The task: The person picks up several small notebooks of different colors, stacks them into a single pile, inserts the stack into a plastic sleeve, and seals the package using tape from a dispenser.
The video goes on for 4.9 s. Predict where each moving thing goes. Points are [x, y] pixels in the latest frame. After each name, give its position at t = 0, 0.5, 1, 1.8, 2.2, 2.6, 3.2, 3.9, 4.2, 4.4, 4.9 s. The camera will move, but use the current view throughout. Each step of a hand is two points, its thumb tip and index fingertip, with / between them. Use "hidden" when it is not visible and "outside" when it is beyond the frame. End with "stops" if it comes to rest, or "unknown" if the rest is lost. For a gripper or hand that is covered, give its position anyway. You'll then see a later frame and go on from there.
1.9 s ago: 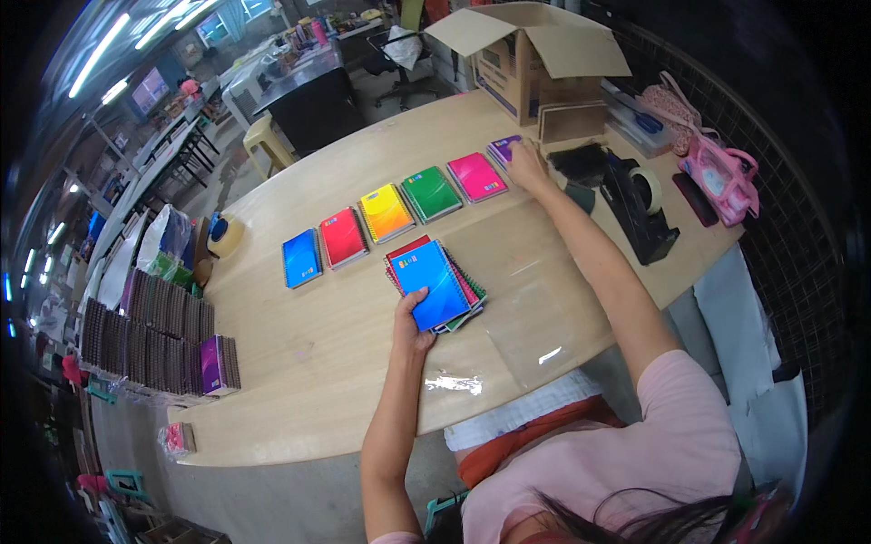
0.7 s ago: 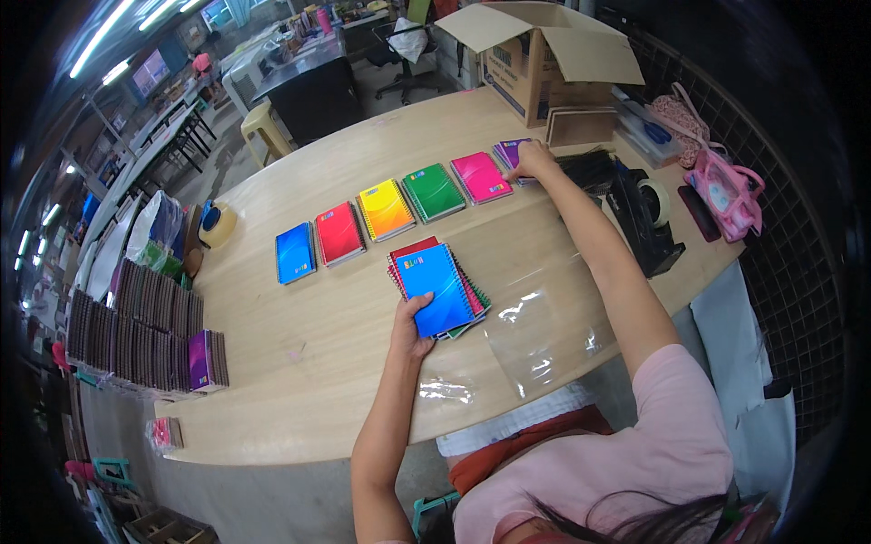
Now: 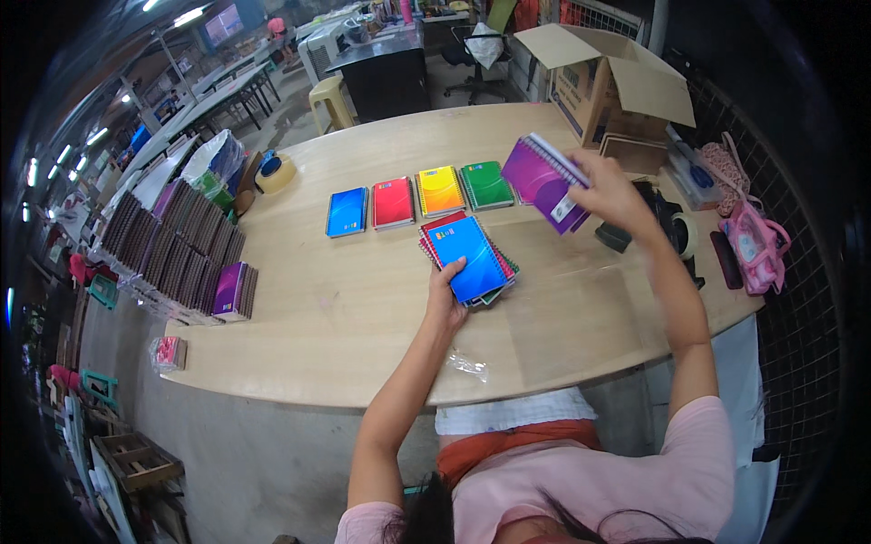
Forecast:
stack of colored spiral notebooks with blue cover: [467, 258] [483, 293] [580, 395] [583, 301] [561, 312] [546, 307] [564, 311] [562, 309] [557, 309] [565, 305] [558, 285]
purple spiral notebook: [547, 182] [460, 312] hidden hidden hidden hidden hidden hidden hidden hidden hidden
clear plastic wrapping sheet: [572, 320] [572, 320] [572, 320] [572, 320] [572, 320] [572, 320] [572, 320] [572, 320] [572, 320] [572, 320] [543, 300]
left hand: [464, 261]/[464, 246] [469, 329]/[482, 309] [561, 401]/[611, 389] [576, 324]/[542, 237] [577, 313]/[540, 257] [564, 338]/[510, 275] [568, 338]/[531, 286] [572, 336]/[518, 273] [565, 327]/[535, 292] [563, 323]/[533, 287] [503, 326]/[472, 252]
right hand: [572, 187]/[563, 158] [488, 368]/[483, 332] [577, 291]/[556, 258] [580, 295]/[577, 245] [582, 302]/[585, 247] [557, 322]/[565, 269] [558, 344]/[603, 253] [563, 336]/[571, 281] [557, 333]/[566, 284] [568, 326]/[573, 285] [533, 278]/[538, 247]

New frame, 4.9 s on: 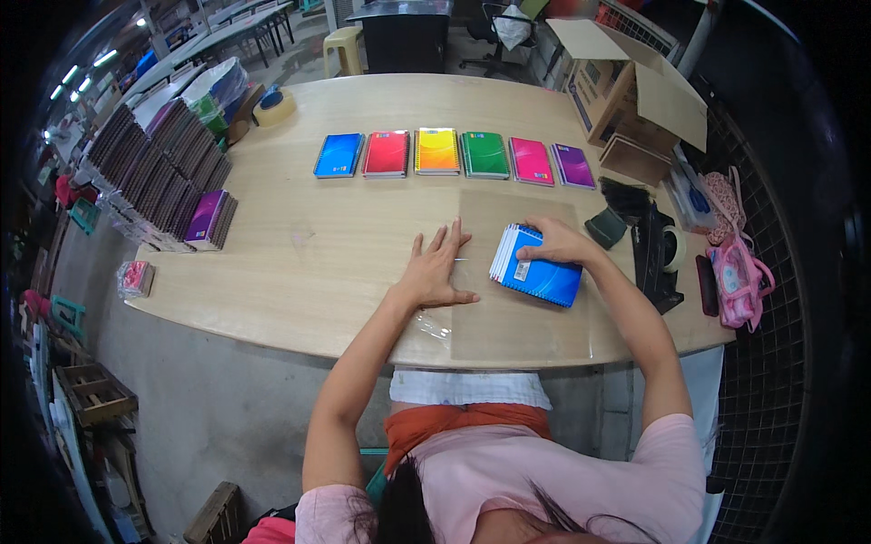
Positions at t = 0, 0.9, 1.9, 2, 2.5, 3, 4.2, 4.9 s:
left hand: [473, 298]/[456, 218] [464, 284]/[459, 244] [480, 320]/[482, 299] [481, 346]/[482, 331] [517, 315]/[515, 291] [471, 271]/[473, 264] [544, 354]/[556, 310] [548, 326]/[553, 275]
right hand: [514, 255]/[523, 226] [576, 251]/[582, 243] [578, 298]/[592, 284] [573, 310]/[576, 300] [550, 320]/[548, 298] [577, 295]/[585, 258] [578, 260]/[580, 264] [508, 214]/[526, 240]

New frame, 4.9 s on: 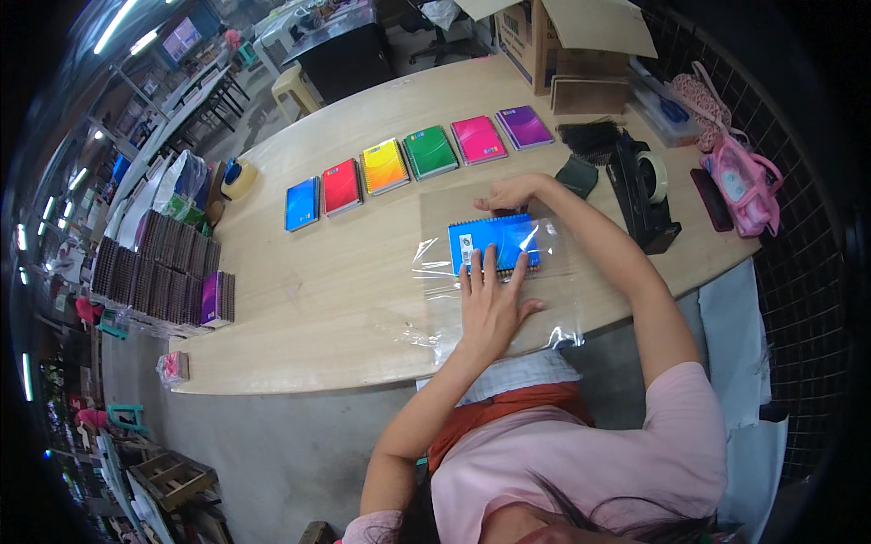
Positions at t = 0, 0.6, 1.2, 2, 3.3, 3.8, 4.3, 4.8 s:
clear plastic wrapping sheet: [497, 269] [498, 269] [500, 266] [495, 267] [483, 246] [480, 246] [478, 249] [482, 252]
left hand: [539, 304]/[526, 251] [535, 312]/[527, 257] [538, 308]/[530, 254] [537, 291]/[512, 239] [516, 236]/[491, 211] [519, 239]/[496, 211] [519, 241]/[495, 210] [520, 247]/[498, 217]
right hand: [469, 203]/[502, 219] [500, 187]/[504, 187] [498, 199]/[501, 191] [496, 211]/[491, 203] [511, 213]/[502, 207] stops

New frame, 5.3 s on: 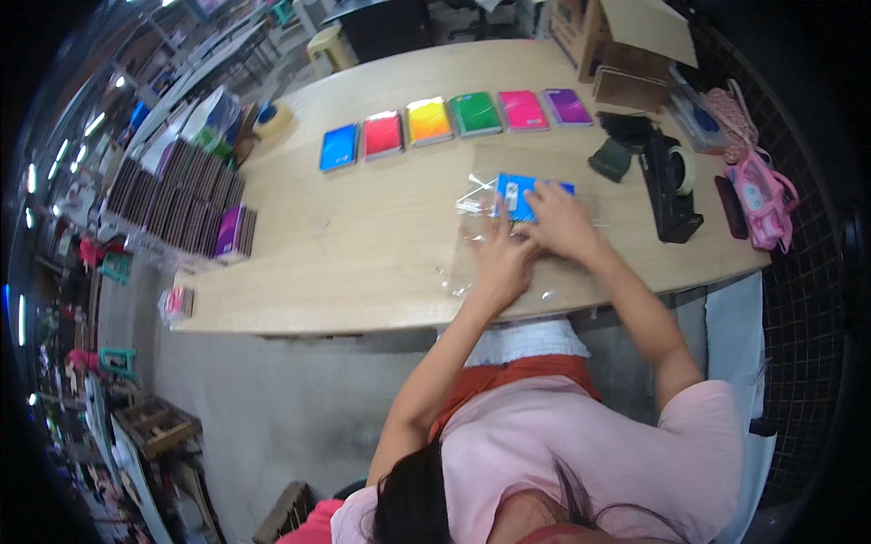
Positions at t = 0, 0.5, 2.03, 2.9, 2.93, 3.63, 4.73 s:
clear plastic wrapping sheet: [524, 228] [528, 232] [526, 230] [522, 228] [522, 228] [530, 232] [516, 201]
piece of clear tape: hidden hidden hidden [672, 234] [670, 233] [523, 205] hidden
left hand: [522, 258]/[534, 226] [450, 206]/[464, 185] [534, 234]/[541, 206] [535, 243]/[535, 208] [540, 244]/[540, 207] [544, 250]/[544, 210] [542, 231]/[510, 216]
right hand: [526, 223]/[533, 202] [528, 237]/[533, 198] [603, 227]/[629, 189] [679, 231]/[673, 233] [681, 233]/[676, 235] [523, 207]/[535, 201] [530, 207]/[526, 176]

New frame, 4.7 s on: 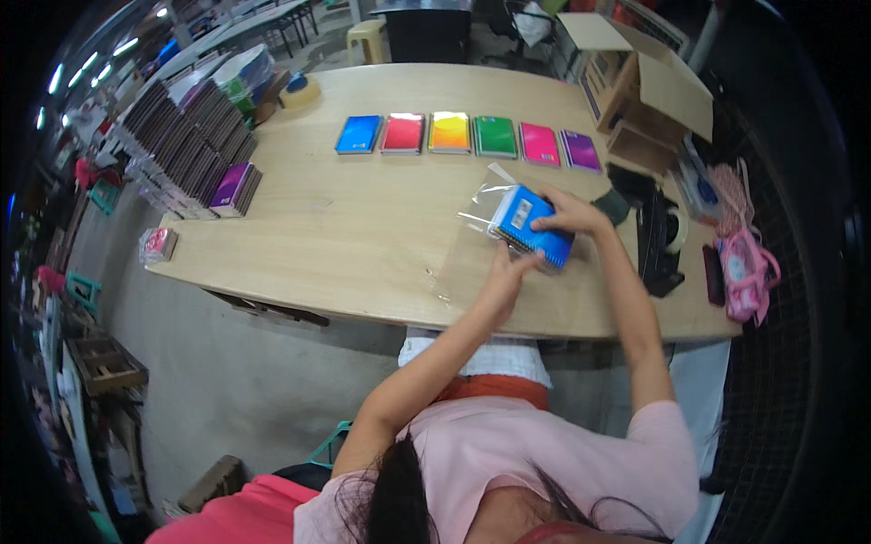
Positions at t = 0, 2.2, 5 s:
stack of colored spiral notebooks with blue cover: [533, 227] [517, 253] [517, 253]
clear plastic wrapping sheet: [520, 224] [516, 252] [516, 252]
left hand: [541, 254]/[511, 236] [555, 433]/[547, 420] [508, 402]/[517, 365]

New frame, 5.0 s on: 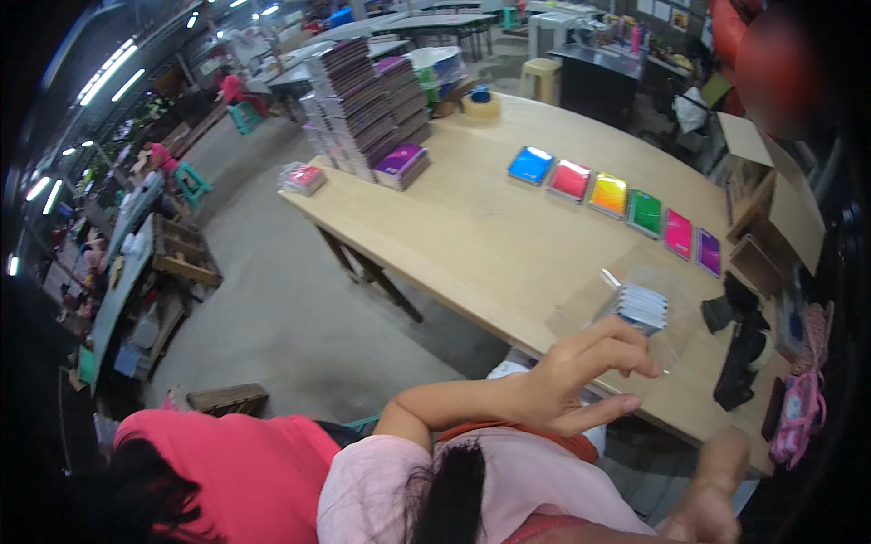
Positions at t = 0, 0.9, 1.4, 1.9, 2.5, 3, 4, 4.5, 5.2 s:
clear plastic wrapping sheet: [637, 307] [637, 307] [637, 307] [631, 315] [638, 322] [633, 322] stops
left hand: [624, 412]/[648, 377] [581, 489]/[581, 480] [609, 371]/[619, 354] [626, 330]/[609, 282] [615, 348]/[640, 310] [606, 352]/[643, 313] [602, 358]/[645, 316] [589, 357]/[648, 326] [608, 358]/[640, 333]

